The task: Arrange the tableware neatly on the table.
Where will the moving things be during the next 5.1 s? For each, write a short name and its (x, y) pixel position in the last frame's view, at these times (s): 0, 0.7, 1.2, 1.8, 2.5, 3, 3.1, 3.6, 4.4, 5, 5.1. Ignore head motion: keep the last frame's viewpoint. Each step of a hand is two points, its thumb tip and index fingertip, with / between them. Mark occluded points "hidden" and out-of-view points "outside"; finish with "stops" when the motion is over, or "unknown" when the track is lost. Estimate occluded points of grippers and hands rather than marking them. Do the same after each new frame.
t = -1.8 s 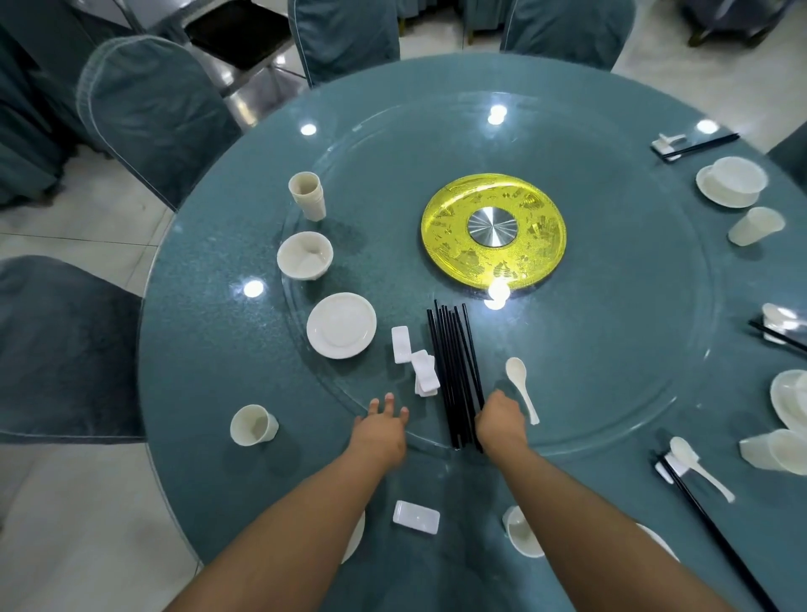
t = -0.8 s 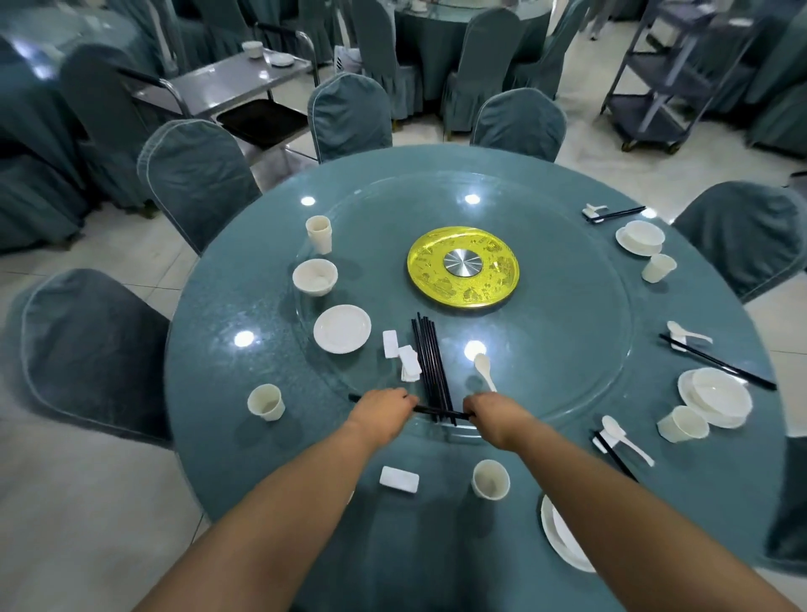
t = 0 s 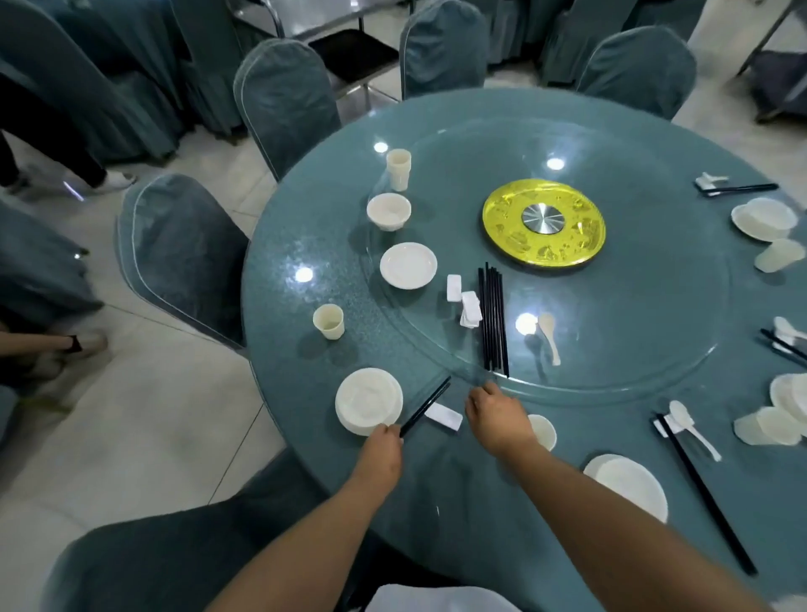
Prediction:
pair of black chopsticks: (406, 428) (404, 442) (407, 445) (410, 442) (410, 446) (424, 424) stops
white soup spoon: (550, 337) (550, 337) (550, 337) (550, 337) (550, 337) (550, 337) (550, 337) (550, 337) (546, 335) (518, 335) (501, 348)
left hand: (394, 440)/(398, 437) (403, 456)/(396, 436) (404, 459)/(402, 445) (400, 459)/(402, 446) (408, 457)/(404, 445) (438, 392)/(436, 389) (451, 377)/(449, 376) (498, 348)/(496, 349) (508, 333)/(507, 335) (463, 339)/(464, 344) (450, 349)/(451, 353)
right hand: (472, 399)/(476, 404) (448, 429)/(456, 414) (448, 424)/(460, 421) (455, 425)/(470, 422) (456, 420)/(469, 420) (505, 379)/(509, 389) (528, 374)/(529, 384) (572, 366)/(574, 377) (558, 354)/(561, 365) (518, 356)/(523, 367) (498, 370)/(503, 380)

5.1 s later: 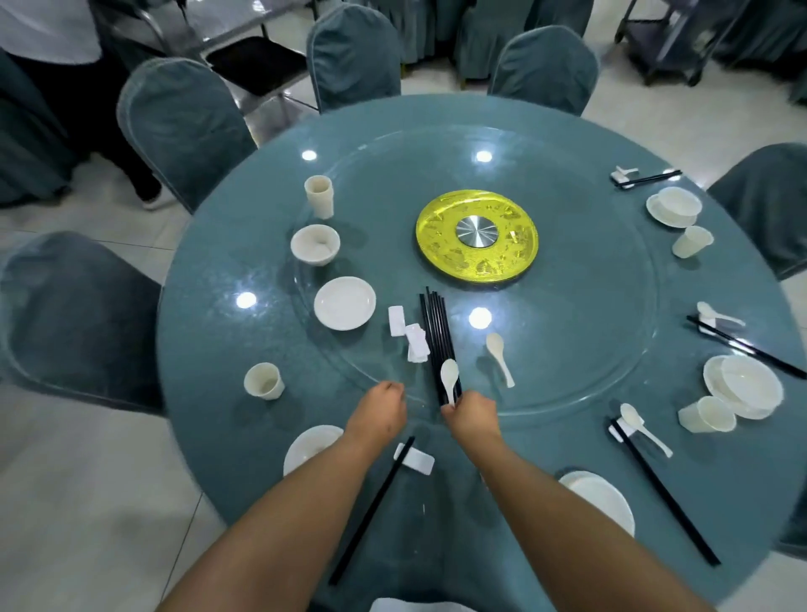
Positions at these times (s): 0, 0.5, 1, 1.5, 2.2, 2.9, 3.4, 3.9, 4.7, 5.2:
white soup spoon: (450, 381) (420, 469) (417, 472) stops
chair with teal cover: (78, 322) (78, 322) (78, 322) (78, 322) (78, 322) (78, 322) (78, 322) (78, 322) (92, 345) (134, 325)
left hand: (395, 397)/(398, 400) (367, 459)/(369, 456) (366, 469)/(369, 469) (347, 500)/(350, 490) outside outside outside outside outside/(9, 281) (1, 261)/(22, 268)
right hand: (450, 411)/(457, 419) (418, 499)/(428, 503) (412, 495)/(420, 507) (422, 501)/(430, 508) outside outside outside outside outside/(40, 325) outside/(9, 294)

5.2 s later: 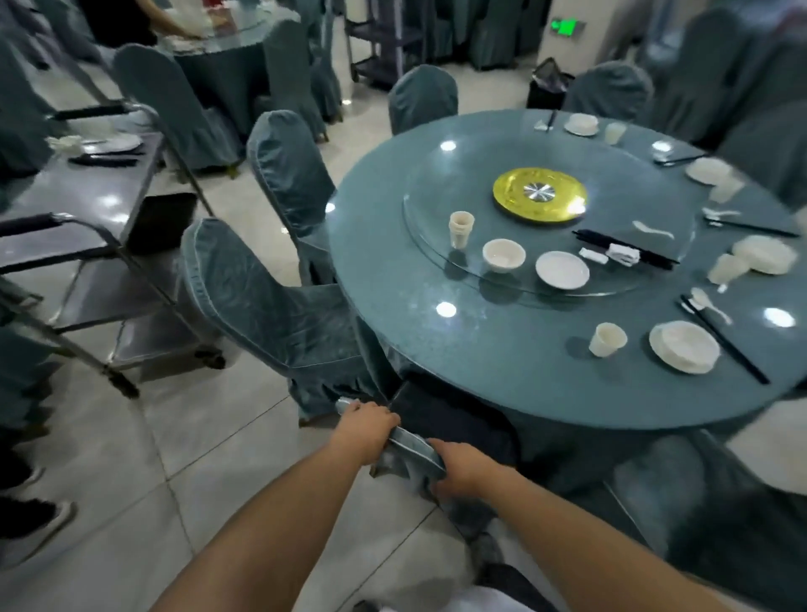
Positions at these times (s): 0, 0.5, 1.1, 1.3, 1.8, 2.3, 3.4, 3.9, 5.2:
chair with teal cover: (422, 442) (413, 462) (401, 485) (409, 499) stops
small white plate: (562, 270) (562, 270) (562, 270) (562, 270) (562, 270) (562, 270) (571, 274) (579, 265) (483, 327)
left hand: (378, 435)/(393, 429) (345, 461)/(359, 457) (323, 516)/(341, 507) (413, 501)/(413, 503) (526, 400)/(523, 407) (537, 308)/(534, 313) (558, 269)/(553, 272) (556, 257)/(558, 258) (458, 326)/(458, 324)
right hand: (431, 487)/(423, 450) (395, 508)/(388, 484) (395, 545)/(404, 531) (479, 503)/(476, 506) (605, 406)/(596, 414) (604, 308)/(599, 319) (598, 271)/(594, 278) (607, 267)/(600, 270) (511, 330)/(512, 333)

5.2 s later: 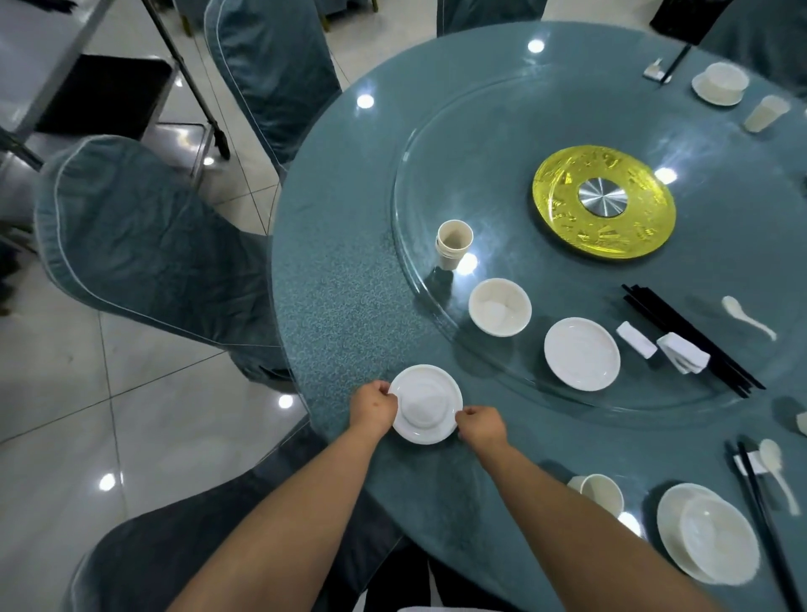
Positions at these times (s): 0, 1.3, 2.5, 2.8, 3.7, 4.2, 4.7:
small white bowl: (499, 307) (493, 310) (480, 306) (437, 340) (423, 405) stops
left hand: (388, 398)/(393, 389) (482, 293)/(465, 288) (457, 298)/(455, 301) (409, 339)/(410, 339) (400, 391)/(391, 396) (453, 269)/(438, 262) (469, 251)/(443, 221)
right hand: (461, 419)/(459, 427) (534, 321)/(525, 323) (546, 339)/(538, 348) (500, 357)/(498, 368) (480, 394)/(478, 407) (512, 306)/(500, 315) (525, 289)/(512, 295)

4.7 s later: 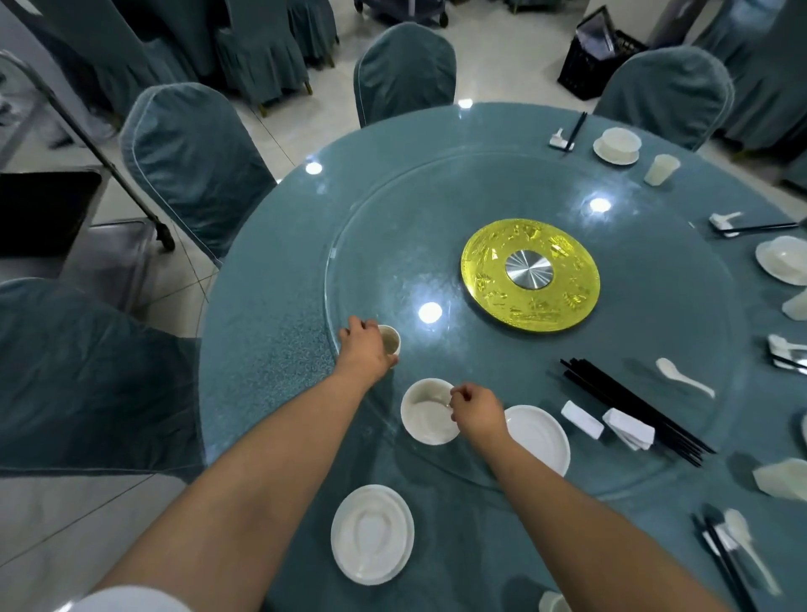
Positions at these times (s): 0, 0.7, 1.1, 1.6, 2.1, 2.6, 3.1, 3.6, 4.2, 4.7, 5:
small white cup: (386, 341) (379, 331) (313, 390) (317, 444) stops
white chopstick rest: (583, 420) (583, 420) (583, 420) (583, 420) (583, 420) (583, 420) (583, 420) (583, 419) (573, 427) (490, 495) (467, 540)
left hand: (399, 357)/(370, 327) (398, 347)/(366, 315) (331, 405)/(301, 380) (327, 462)/(308, 430) (356, 435)/(335, 403) (484, 410)/(470, 383) (545, 405)/(536, 409) (564, 408)/(560, 414) (554, 414)/(550, 406) (466, 492)/(468, 481) (444, 533)/(446, 524)
right hand: (459, 393)/(448, 399) (473, 405)/(461, 407) (430, 438)/(419, 443) (427, 480)/(416, 482) (454, 469)/(442, 477) (562, 444)/(548, 455) (608, 448)/(600, 454) (600, 445)/(592, 442) (595, 451)/(591, 454) (516, 514)/(509, 527) (495, 558)/(487, 571)

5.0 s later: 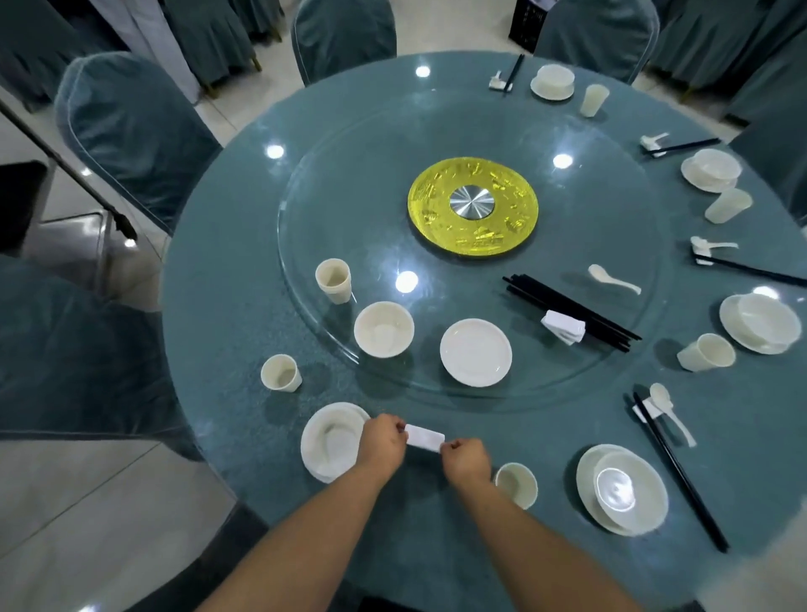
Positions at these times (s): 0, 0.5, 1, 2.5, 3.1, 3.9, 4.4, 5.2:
white chopstick rest: (424, 438) (422, 456) (419, 449) stops
pair of black chopsticks: hidden hidden hidden (569, 303) (507, 327) (383, 450) (382, 482) (391, 483)
left hand: (400, 432)/(404, 427) (395, 439)/(395, 446) (445, 339)/(444, 350) (503, 291)/(504, 304) (504, 323)/(496, 329) (379, 455)/(382, 469) (381, 486)/(384, 487) (390, 489)/(380, 486)
right hand: (447, 448)/(442, 460) (446, 454)/(444, 464) (525, 348)/(519, 357) (621, 338)/(609, 331) (558, 331)/(545, 325) (431, 414)/(429, 406) (432, 424)/(443, 426) (453, 422)/(462, 423)

